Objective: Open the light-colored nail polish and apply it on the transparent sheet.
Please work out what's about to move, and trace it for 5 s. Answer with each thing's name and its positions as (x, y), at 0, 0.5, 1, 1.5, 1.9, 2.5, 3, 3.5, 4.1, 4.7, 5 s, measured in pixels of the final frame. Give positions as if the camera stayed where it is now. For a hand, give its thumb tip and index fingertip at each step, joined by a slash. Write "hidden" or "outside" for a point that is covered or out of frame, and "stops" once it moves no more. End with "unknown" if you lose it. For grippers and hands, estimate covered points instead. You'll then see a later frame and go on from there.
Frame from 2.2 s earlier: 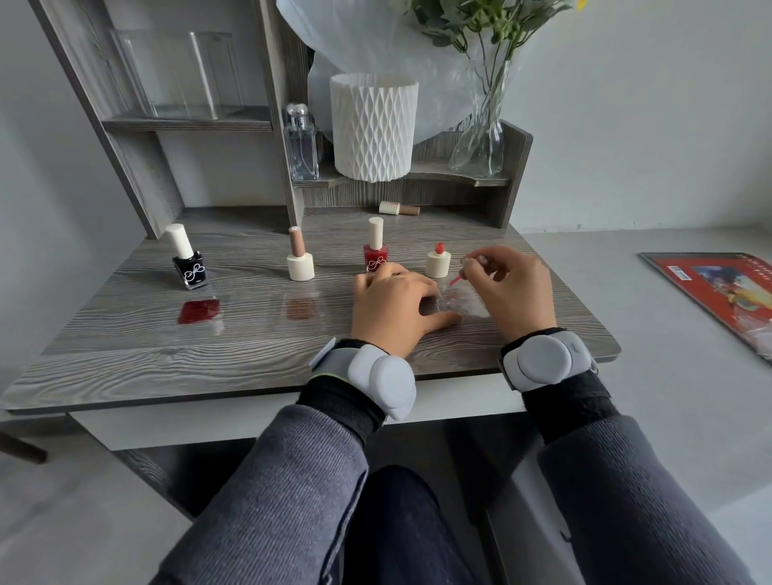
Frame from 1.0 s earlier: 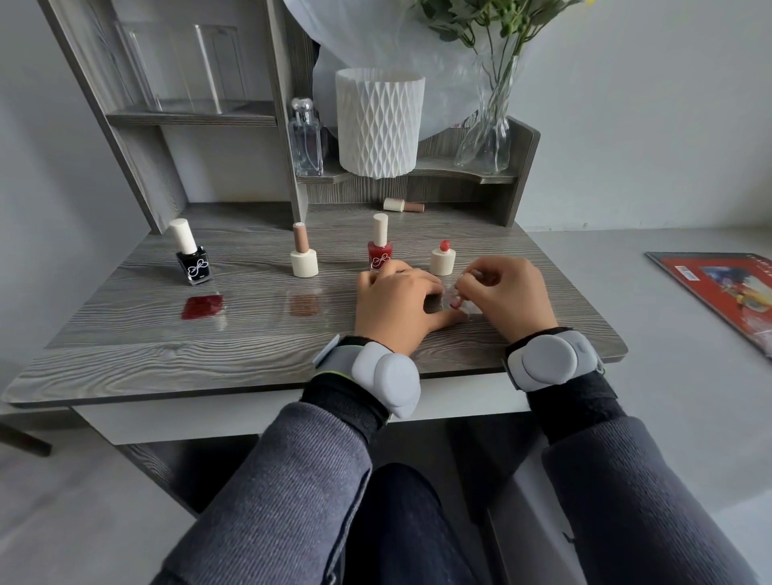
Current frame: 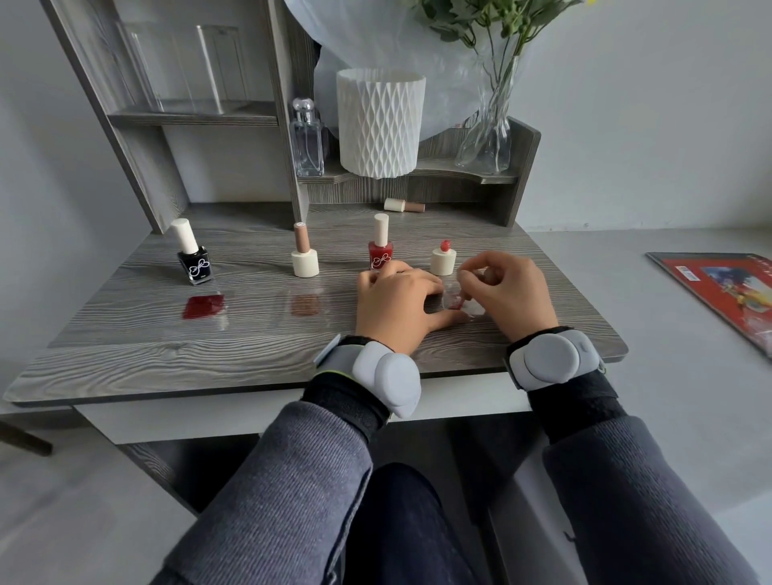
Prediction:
brown nail polish brush cap: (474, 281) (498, 276) (478, 281) (478, 274) (497, 266) (493, 265) (488, 277) (484, 281) (476, 283) (477, 286) (491, 272)
right hand: (462, 275)/(462, 277) (492, 269)/(501, 275) (468, 276)/(471, 278) (470, 265)/(478, 273) (490, 255)/(496, 263) (483, 258)/(492, 265) (479, 268)/(487, 273) (477, 274)/(484, 277) (467, 275)/(476, 280) (469, 280)/(478, 282) (488, 264)/(495, 268)

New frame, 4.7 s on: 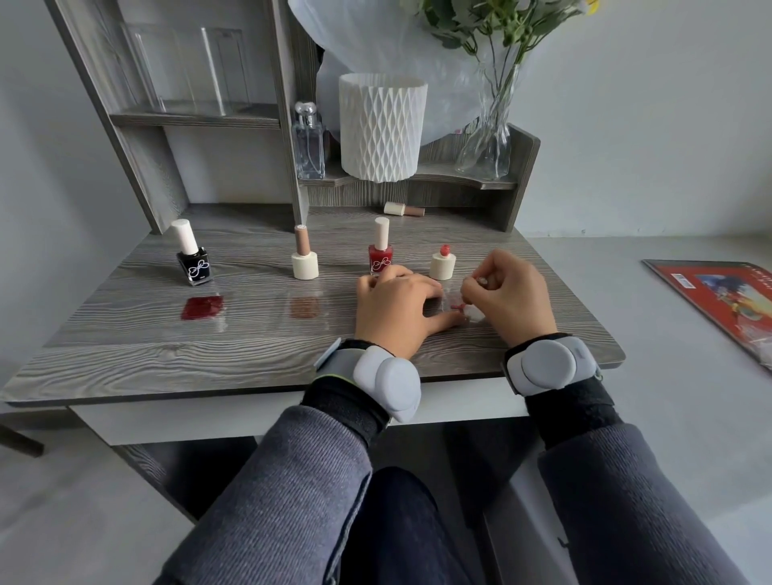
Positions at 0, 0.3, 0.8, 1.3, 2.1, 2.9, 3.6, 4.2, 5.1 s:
brown nail polish brush cap: (476, 291) (490, 277) (481, 293) (485, 276) (468, 290) (474, 292) (494, 284) (480, 273) (464, 283)
right hand: (468, 285)/(477, 287) (488, 269)/(495, 273) (472, 286)/(484, 288) (480, 272)/(474, 273) (463, 282)/(458, 291) (468, 282)/(463, 291) (486, 271)/(483, 284) (485, 263)/(475, 268) (462, 276)/(458, 278)

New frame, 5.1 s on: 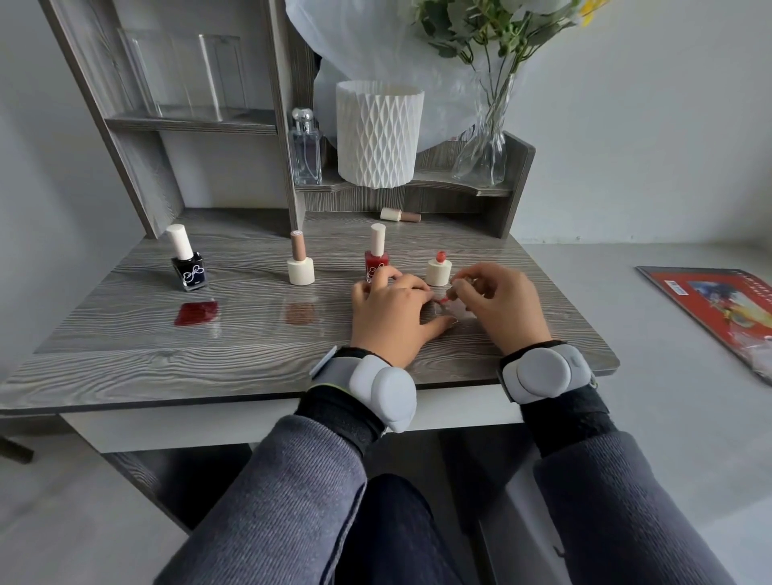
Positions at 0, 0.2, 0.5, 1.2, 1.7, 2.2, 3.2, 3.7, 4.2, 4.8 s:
cream nail polish bottle with coral neck: (438, 273) (438, 273) (438, 273) (438, 273) (440, 269) (441, 269) (441, 269) (443, 272) (448, 265) (448, 258)
brown nail polish brush cap: (460, 289) (483, 285) (465, 289) (506, 265) (495, 258) (488, 279) (492, 259) (487, 254) (481, 260) (474, 257)
left hand: (456, 313)/(436, 289) (457, 314)/(436, 289) (457, 314)/(434, 288) (433, 279)/(429, 273) (445, 267)/(427, 241) (474, 303)/(452, 277) (480, 281)/(445, 272) (443, 270)/(435, 260) (440, 266)/(446, 257) (446, 263)/(458, 250)
right hand: (458, 282)/(454, 285) (479, 276)/(473, 279) (467, 280)/(461, 284) (521, 257)/(509, 259) (503, 253)/(493, 252) (488, 271)/(477, 279) (498, 247)/(489, 253) (497, 250)/(485, 242) (489, 258)/(473, 251) (482, 261)/(474, 251)

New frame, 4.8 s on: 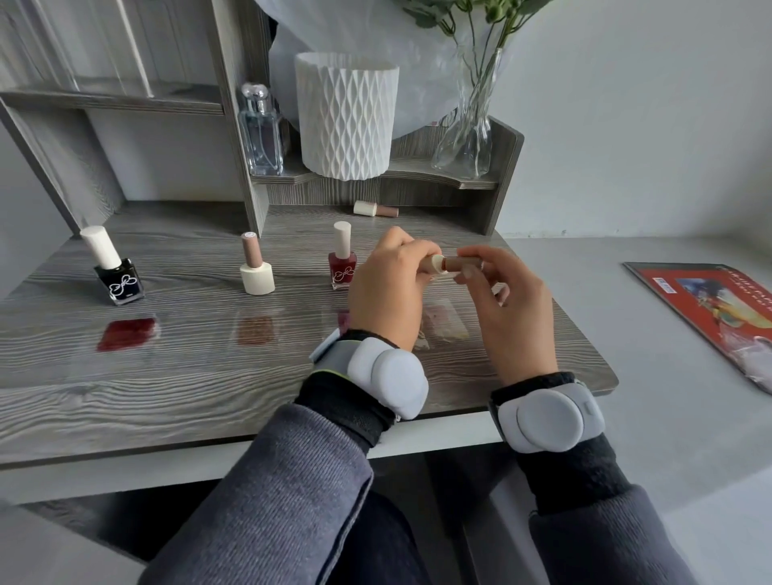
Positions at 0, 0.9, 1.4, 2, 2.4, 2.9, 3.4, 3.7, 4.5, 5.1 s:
cream nail polish bottle with coral neck: (428, 263) (427, 265) (419, 275) stops
brown nail polish brush cap: (457, 263) (481, 264) (487, 270) (463, 292) (466, 289) (451, 289) (444, 297) (449, 289) (448, 301) (453, 299)
left hand: (426, 268)/(440, 253) (416, 273)/(435, 261) (420, 268)/(412, 259) (442, 320)/(412, 292) (441, 334)/(415, 297) stops
right hand: (467, 268)/(458, 256) (483, 262)/(477, 261) (488, 269)/(486, 272) (457, 289)/(453, 291) (462, 284)/(457, 289) (449, 284)/(444, 286) (442, 293)/(437, 295) (447, 285)/(441, 286) (444, 295)/(440, 298) (450, 293)/(445, 298)

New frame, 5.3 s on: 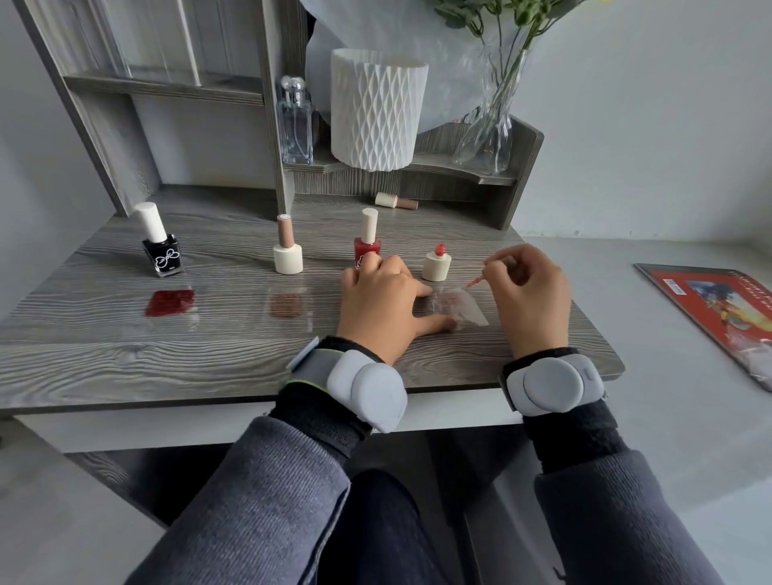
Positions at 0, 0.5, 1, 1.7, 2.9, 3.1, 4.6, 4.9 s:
brown nail polish brush cap: (497, 268) (497, 269) (485, 269) (469, 283) (487, 281) (468, 275) (481, 234) (480, 238)
left hand: (459, 316)/(433, 282) (460, 317)/(434, 282) (462, 317)/(434, 282) (460, 315)/(434, 282) (461, 318)/(434, 284) (460, 317)/(434, 284) (443, 255)/(437, 247) (440, 256)/(438, 247)
right hand: (494, 264)/(485, 267) (493, 265)/(487, 271) (483, 264)/(477, 270) (467, 278)/(463, 283) (483, 273)/(474, 278) (464, 269)/(459, 275) (484, 227)/(479, 230) (483, 231)/(475, 231)

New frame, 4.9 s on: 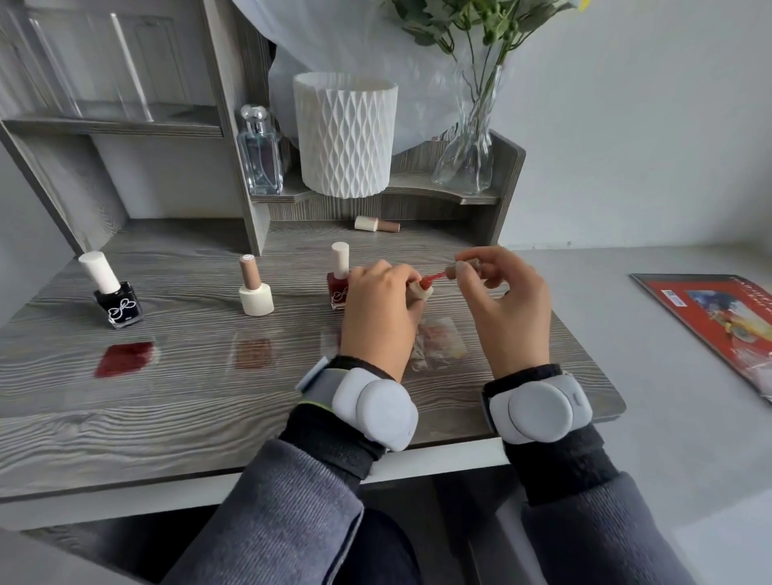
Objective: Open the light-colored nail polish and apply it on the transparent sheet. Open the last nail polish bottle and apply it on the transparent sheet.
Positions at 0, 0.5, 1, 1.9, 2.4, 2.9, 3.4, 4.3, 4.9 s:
cream nail polish bottle with coral neck: (419, 292) (416, 289) (414, 285) (410, 279) (413, 283) (418, 292) (419, 299) stops
brown nail polish brush cap: (460, 270) (440, 283) (442, 285) (438, 275) (440, 279) (439, 284) (424, 276) stops
left hand: (420, 288)/(418, 278) (407, 290)/(425, 272) (409, 290)/(423, 269) (410, 287)/(417, 265) (415, 287)/(422, 266) (422, 291)/(426, 277) (425, 296)/(424, 287) (355, 204)/(368, 206) (374, 230)/(370, 209)
right hand: (462, 263)/(455, 262) (445, 283)/(435, 277) (446, 259)/(448, 283) (463, 263)/(450, 264) (455, 264)/(453, 287) (446, 275)/(444, 277) (434, 270)/(430, 261) (418, 197)/(411, 200) (382, 226)/(377, 219)

